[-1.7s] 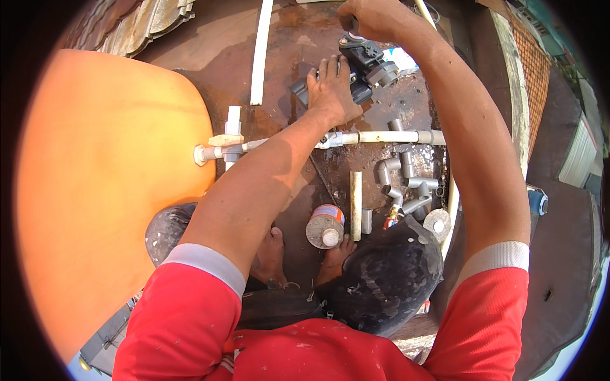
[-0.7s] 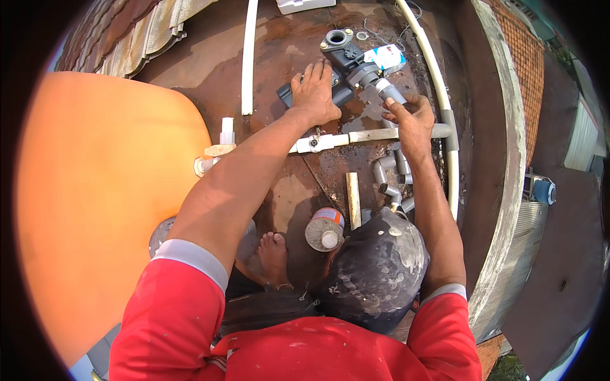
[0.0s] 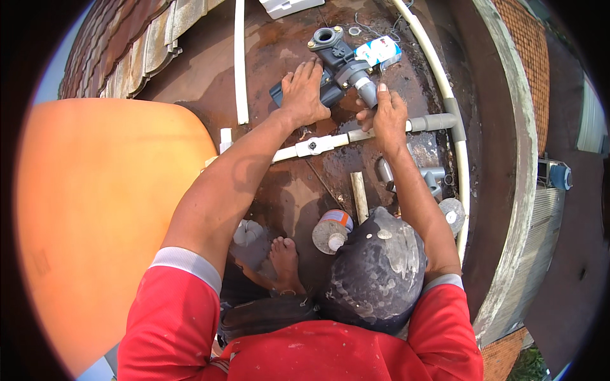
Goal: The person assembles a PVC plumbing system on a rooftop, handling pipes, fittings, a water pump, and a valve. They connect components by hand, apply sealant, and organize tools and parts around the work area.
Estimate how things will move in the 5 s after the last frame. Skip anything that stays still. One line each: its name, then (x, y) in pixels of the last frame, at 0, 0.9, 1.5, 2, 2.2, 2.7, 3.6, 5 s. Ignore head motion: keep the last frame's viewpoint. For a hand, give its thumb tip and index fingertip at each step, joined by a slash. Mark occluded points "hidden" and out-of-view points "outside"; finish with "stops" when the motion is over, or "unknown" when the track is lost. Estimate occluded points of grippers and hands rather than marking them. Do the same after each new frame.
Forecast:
grey PVC fitting with white taped thread: (368, 93) (371, 112) (325, 228) (331, 259) (168, 311) (187, 330) (209, 285) (219, 269)
left hand: (324, 107)/(318, 64) (336, 99)/(310, 66) (339, 248)/(342, 234) (332, 277)/(332, 263) (206, 339)/(195, 321) (194, 326)/(192, 327) (202, 285)/(215, 266) (187, 257)/(222, 243)
right hand: (375, 87)/(371, 94) (376, 109)/(368, 113) (417, 268)/(426, 262) (398, 292)/(404, 285) (442, 292)/(442, 277) (397, 339)/(408, 310) (373, 357)/(391, 339) (375, 356)/(391, 339)

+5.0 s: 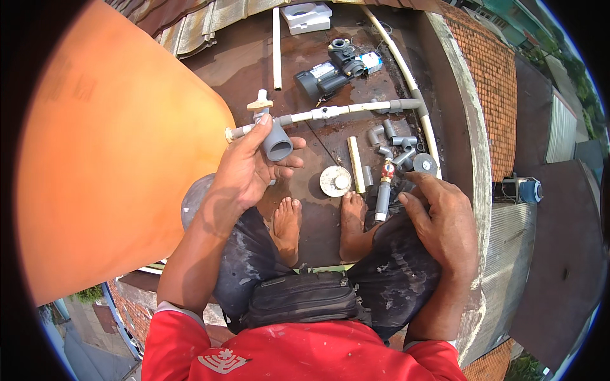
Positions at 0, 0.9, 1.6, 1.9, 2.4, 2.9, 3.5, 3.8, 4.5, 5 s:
grey PVC fitting with white taped thread: (275, 141) hidden (278, 142) (279, 149) (378, 190) (385, 218) (412, 192) (414, 176) (424, 171) (421, 180)
black plastic bag: hidden hidden hidden hidden (420, 208) (428, 203) (433, 229) (444, 215) (431, 210) (429, 209)
right hand: (408, 197)/(415, 176) (408, 198)/(416, 180) (409, 199)/(417, 178) (445, 184)/(449, 172) (392, 238)/(397, 228) (412, 258)/(410, 252) (423, 267)/(424, 262) (431, 261)/(431, 257) (381, 237)/(375, 236) (393, 239)/(389, 238)

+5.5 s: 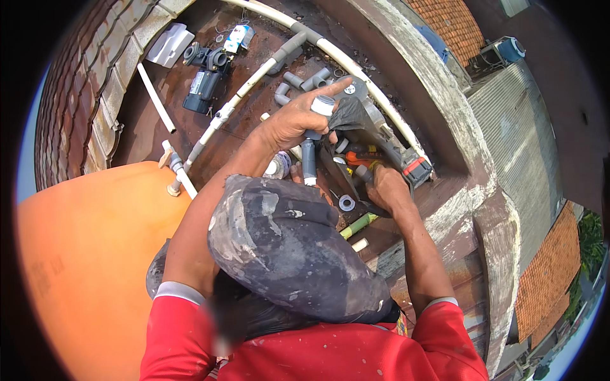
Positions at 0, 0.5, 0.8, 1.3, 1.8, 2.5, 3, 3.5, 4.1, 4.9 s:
grey PVC fitting with white taped thread: (322, 107) (320, 112) (328, 122) (322, 119) (327, 109) (307, 176) (335, 151) (359, 129) hidden hidden
black plastic bag: (358, 138) (359, 140) (370, 145) (362, 137) (354, 157) (302, 162) stops
orange-handled pliers: (358, 159) (352, 174) (363, 172) (376, 180) (374, 185) hidden hidden hidden hidden hidden
left hand: (325, 127)/(348, 85) (318, 135)/(344, 87) (326, 147)/(356, 100) (321, 143)/(350, 95) (327, 133)/(358, 91) (306, 158)/(314, 163) (264, 193)/(278, 193) (209, 234)/(219, 226) (190, 313)/(181, 286) (249, 303)/(252, 302)
right hand: (369, 174)/(371, 169) (361, 183)/(361, 178) (372, 181)/(373, 175) (391, 191)/(402, 184) (388, 190)/(403, 193) (332, 165)/(343, 160) (336, 190)/(340, 189) (357, 142)/(361, 141) (362, 141)/(371, 140) (250, 69)/(261, 50)

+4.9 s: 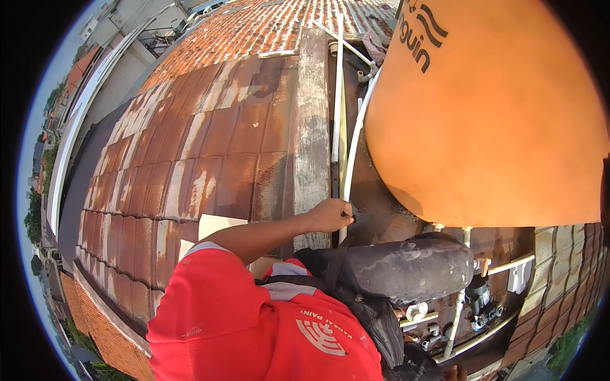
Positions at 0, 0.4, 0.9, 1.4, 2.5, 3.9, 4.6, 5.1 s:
black plastic bag: outside outside outside outside outside (363, 362) (383, 358) (381, 349)
left hand: (351, 219)/(346, 217) (291, 138)/(288, 139) (365, 200)/(367, 197) (451, 266)/(463, 262) (459, 278)/(462, 274) (369, 359)/(375, 362) (404, 345)/(395, 351) (396, 329)/(391, 338)
right hand: (456, 365)/(457, 365) (417, 374)/(419, 375) (327, 371)/(325, 373) (289, 333)/(284, 332) outside (351, 340)/(353, 344) (360, 341)/(364, 343) (351, 342)/(350, 342)

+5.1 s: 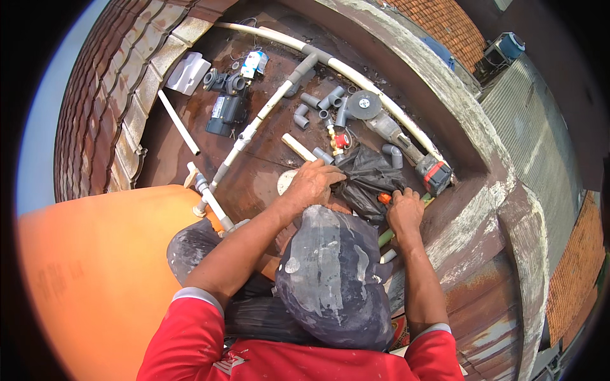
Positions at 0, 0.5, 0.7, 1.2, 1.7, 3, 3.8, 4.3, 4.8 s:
left hand: (328, 190)/(345, 178) (307, 224)/(315, 212) (265, 216)/(265, 205) (299, 224)/(287, 221) (281, 265)/(276, 258) (295, 204)/(290, 206) (300, 306)/(262, 295) (309, 253)/(274, 249) (294, 299)/(262, 285)
right hand: (395, 199)/(397, 196) (406, 206)/(409, 203) (391, 222)/(392, 217) (311, 210)/(319, 208) (390, 237)/(399, 238) (327, 308)/(384, 283) (327, 312)/(380, 294) (321, 312)/(378, 294) (319, 311)/(377, 293)

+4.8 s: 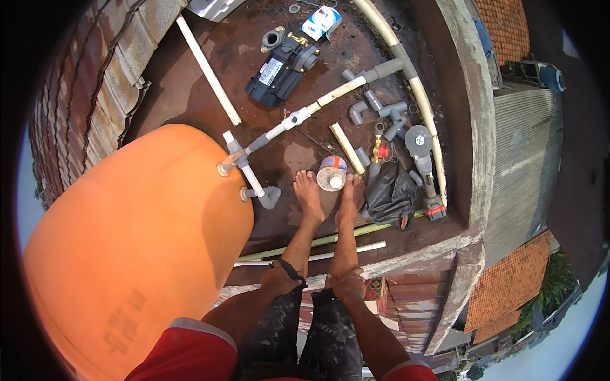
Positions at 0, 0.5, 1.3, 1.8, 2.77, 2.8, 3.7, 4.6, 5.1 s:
brass valve with red cap and grey pipe: (377, 156) (377, 156) (377, 156) (374, 153) (357, 195) (356, 196) (374, 168) stops
left hand: (309, 261)/(278, 242) (303, 283)/(272, 264) (321, 246)/(317, 234) (323, 257)/(319, 250) (339, 236)/(339, 238) (338, 238)/(338, 239) (300, 286)/(300, 245) (292, 273)/(299, 238) (304, 268)/(298, 235)
right hand: (329, 276)/(366, 270) (328, 276)/(365, 270) (388, 192)/(400, 190) (368, 167)/(379, 163) (350, 201)/(353, 195) (348, 204)/(352, 197) (366, 178)/(373, 178) (408, 190)/(415, 189) (384, 212)/(389, 202)

